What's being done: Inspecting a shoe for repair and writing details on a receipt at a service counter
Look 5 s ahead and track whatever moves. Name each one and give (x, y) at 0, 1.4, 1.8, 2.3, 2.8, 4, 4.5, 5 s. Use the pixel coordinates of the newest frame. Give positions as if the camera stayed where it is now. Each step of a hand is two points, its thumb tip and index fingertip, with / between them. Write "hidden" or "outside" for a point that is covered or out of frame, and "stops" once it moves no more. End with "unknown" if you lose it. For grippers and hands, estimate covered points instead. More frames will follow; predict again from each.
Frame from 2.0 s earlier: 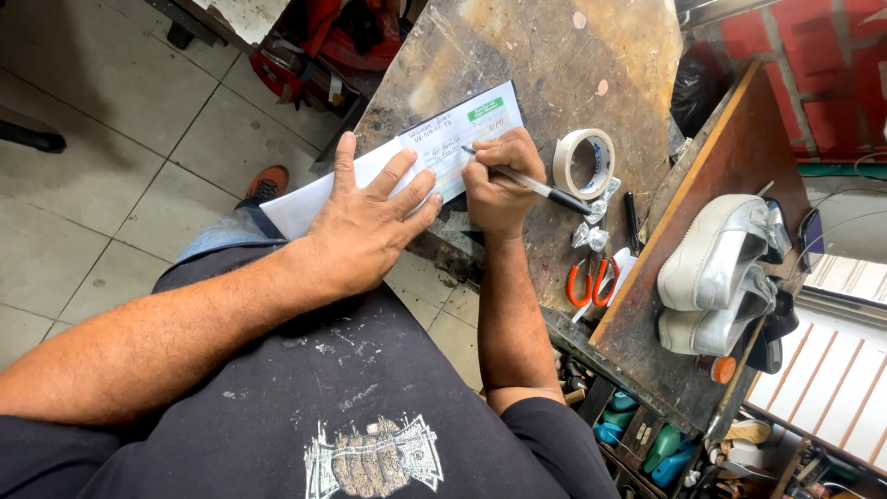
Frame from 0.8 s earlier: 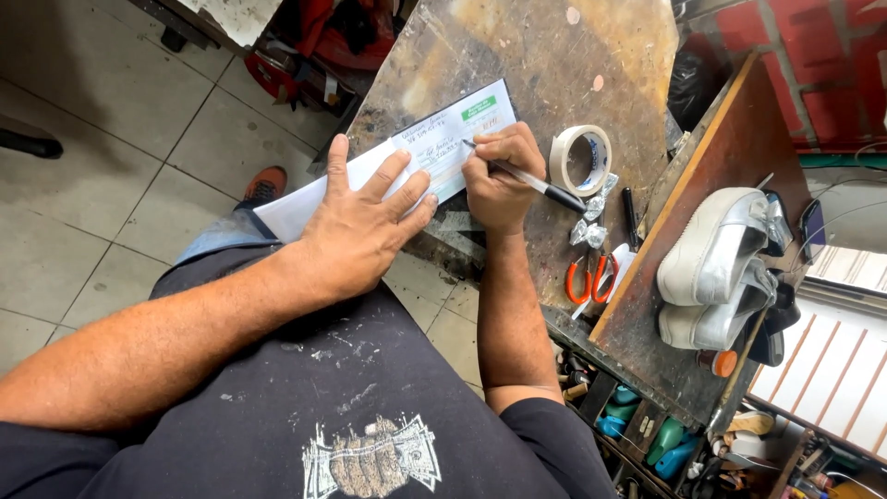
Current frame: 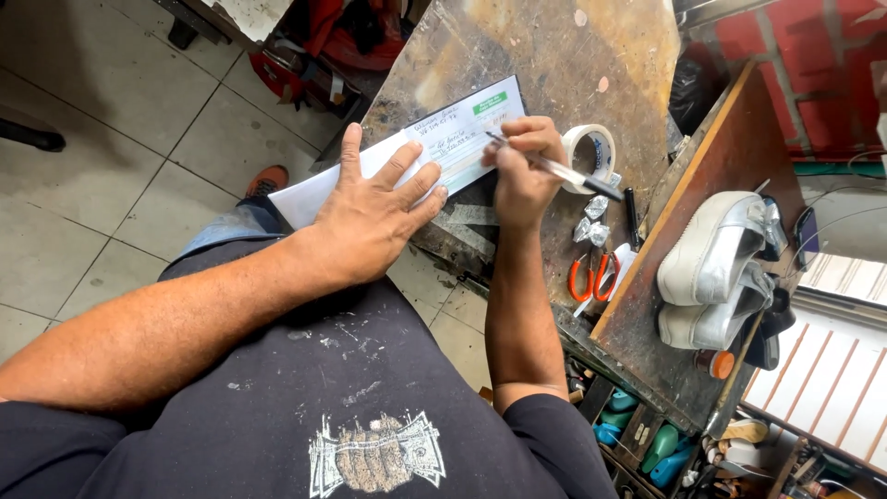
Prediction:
clear ballpoint pen with black cap: (553, 166) (517, 187) (518, 188) (535, 179) (525, 186) (531, 183) (575, 171) (572, 172)
left hand: (397, 224)/(437, 194) (396, 226)/(439, 194) (396, 226)/(439, 193) (396, 227)/(440, 194) (392, 230)/(438, 194) (392, 228)/(439, 193) (386, 234)/(435, 196) (386, 240)/(434, 194)
right hand: (491, 150)/(506, 158) (465, 168)/(468, 174) (465, 167)/(471, 172) (476, 165)/(484, 171) (474, 162)/(480, 168) (484, 155)/(492, 165) (521, 156)/(531, 159) (517, 157)/(527, 163)

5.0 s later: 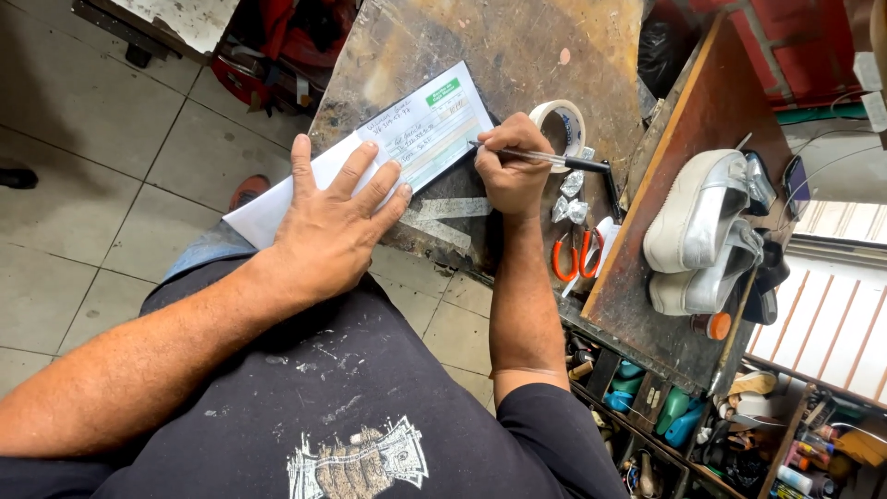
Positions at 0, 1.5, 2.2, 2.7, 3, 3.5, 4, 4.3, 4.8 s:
clear ballpoint pen with black cap: (538, 155) (546, 154) (491, 184) (491, 180) (492, 179) (497, 177) (502, 172) (504, 171) (508, 167)
right hand: (480, 145)/(490, 151) (492, 141)/(503, 143) (430, 169)/(438, 174) (432, 167)/(440, 173) (435, 166)/(441, 172) (439, 161)/(446, 168) (448, 156)/(457, 161) (451, 156)/(462, 161) (457, 154)/(468, 159)

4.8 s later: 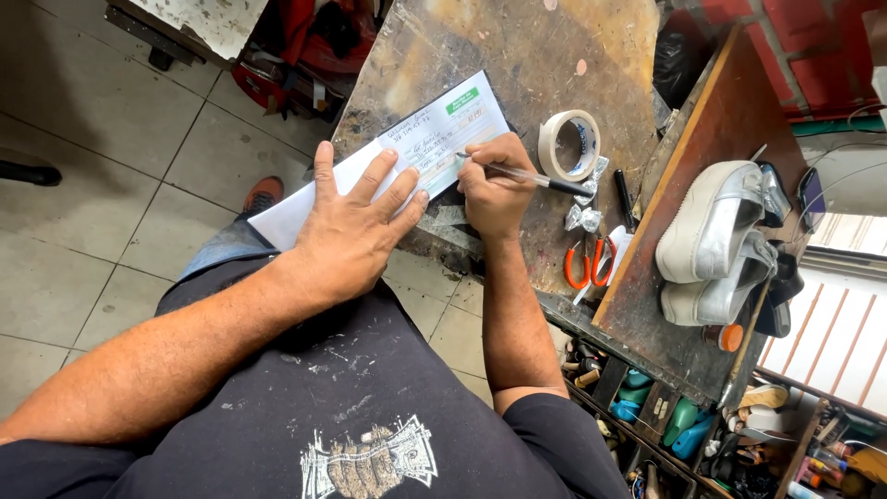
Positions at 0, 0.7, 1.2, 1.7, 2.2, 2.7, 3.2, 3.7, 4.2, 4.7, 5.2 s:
clear ballpoint pen with black cap: (524, 175) (511, 192) (508, 192) (510, 190) (511, 191) (521, 188) (521, 188) (527, 178) (528, 176) (545, 152) hidden
right hand: (473, 161)/(485, 166) (449, 182)/(459, 188) (449, 181)/(457, 187) (451, 178)/(461, 184) (455, 177)/(463, 183) (462, 169)/(472, 178) (461, 168)/(474, 175) (474, 165)/(487, 172) (472, 165)/(484, 170) (511, 201)/(531, 164) (484, 123)/(507, 116)

